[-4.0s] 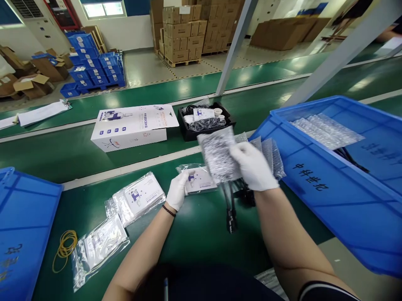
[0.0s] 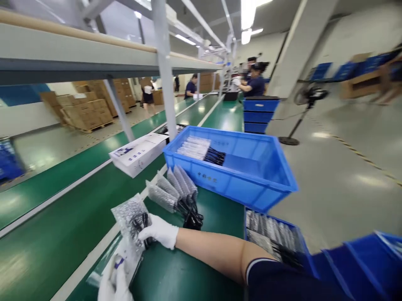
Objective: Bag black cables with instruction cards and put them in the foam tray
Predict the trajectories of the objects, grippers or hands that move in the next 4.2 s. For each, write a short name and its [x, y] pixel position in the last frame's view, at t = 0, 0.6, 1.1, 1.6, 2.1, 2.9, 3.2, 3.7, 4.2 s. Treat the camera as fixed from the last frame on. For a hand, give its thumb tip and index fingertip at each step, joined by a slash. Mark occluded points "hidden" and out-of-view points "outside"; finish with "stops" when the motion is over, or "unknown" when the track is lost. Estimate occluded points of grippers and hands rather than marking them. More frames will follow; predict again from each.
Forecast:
bagged white instruction card: hidden [129, 255] [132, 256] [131, 247] [130, 250] [132, 241] [126, 250] outside outside
black cable in bubble bag: [133, 221] [136, 222] [137, 222] [142, 213] [141, 214] [140, 214] [140, 224] [139, 220] [132, 230]
right hand: [135, 243]/[133, 227] [143, 236]/[135, 225] [145, 234]/[136, 224] [146, 225]/[139, 214] [145, 227]/[138, 215] [143, 228]/[138, 217] [141, 240]/[138, 223] [142, 234]/[140, 218] [132, 241]/[132, 225]

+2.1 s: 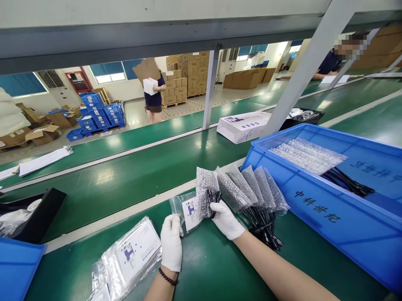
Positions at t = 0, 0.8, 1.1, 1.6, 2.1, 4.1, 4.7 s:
bagged white instruction card: [189, 212] [193, 206] [189, 208] [61, 182] [96, 189] [199, 152] [199, 152]
black cable in bubble bag: [208, 191] [208, 191] [204, 198] [203, 194] [196, 199] hidden hidden
bagged white instruction card: [134, 250] [134, 250] [134, 250] [134, 250] [134, 250] [136, 247] [147, 239]
left hand: [177, 216]/[180, 216] [186, 222]/[185, 214] [184, 214]/[178, 196] [59, 173]/[60, 169] [100, 180]/[97, 178] [123, 175]/[125, 164] [122, 210]/[123, 198]
right hand: [210, 204]/[204, 191] [208, 204]/[204, 192] [204, 212]/[201, 197] [205, 208]/[202, 194] [196, 207]/[195, 195] [138, 244]/[147, 221] [155, 211]/[158, 212]

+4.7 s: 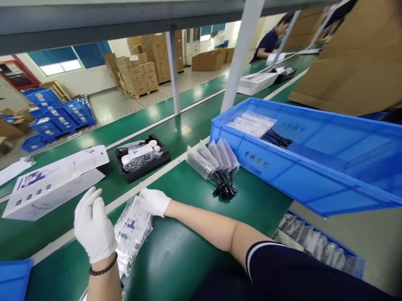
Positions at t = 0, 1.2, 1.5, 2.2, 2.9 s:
bagged white instruction card: [133, 222] [164, 192] [170, 204] [170, 201] [173, 201]
black cable in bubble bag: [199, 162] [202, 156] [165, 186] stops
left hand: [98, 202]/[98, 193] [158, 193]/[158, 187] [162, 193]/[168, 188] [168, 192]/[171, 191] [169, 193]/[173, 191]
right hand: [137, 199]/[141, 199] [209, 159]/[203, 153] [175, 184]/[173, 169] [174, 191]/[179, 191] [175, 192]/[181, 192]

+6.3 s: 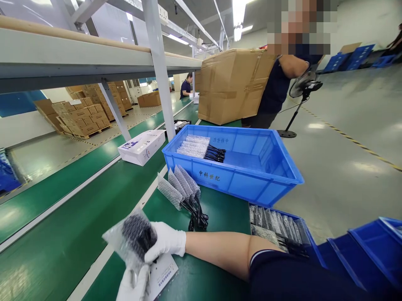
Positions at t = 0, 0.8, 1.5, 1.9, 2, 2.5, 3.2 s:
bagged white instruction card: [161, 273] [126, 259] [124, 259] [124, 263] [123, 263] [122, 266] [122, 267]
left hand: [140, 260]/[136, 259] [132, 264]/[129, 269] [129, 267]/[130, 270] [130, 268]/[130, 272] [130, 269]/[130, 273] stops
right hand: [146, 265]/[141, 238] [150, 246]/[141, 233] [149, 249]/[140, 234] [148, 250]/[139, 233] [148, 250]/[139, 234] stops

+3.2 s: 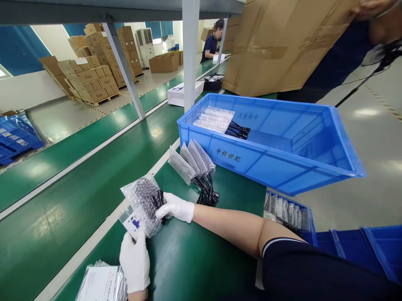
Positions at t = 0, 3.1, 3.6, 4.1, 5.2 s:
bagged white instruction card: [133, 223] outside outside [50, 201] [50, 201]
black cable in bubble bag: [144, 203] [43, 197] [58, 202] [70, 207] hidden
bagged white instruction card: [100, 284] [100, 284] [100, 284] [100, 284] [144, 217]
left hand: [139, 227]/[140, 230] [26, 226]/[22, 231] [43, 216]/[48, 215] [6, 217]/[11, 206] [128, 233]/[130, 218]
right hand: [156, 218]/[148, 202] [52, 196]/[50, 192] unknown

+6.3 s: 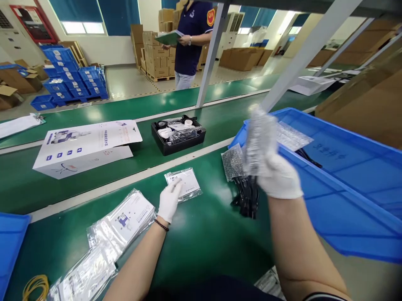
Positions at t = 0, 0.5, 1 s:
bagged white instruction card: [184, 184] [178, 188] [176, 190]
black cable in bubble bag: [259, 144] [179, 178] [186, 177]
left hand: [181, 183]/[182, 179] [174, 180]/[176, 178] [185, 186]/[184, 188]
right hand: [257, 154]/[250, 140] [187, 195]/[184, 173] [189, 185]/[197, 188]

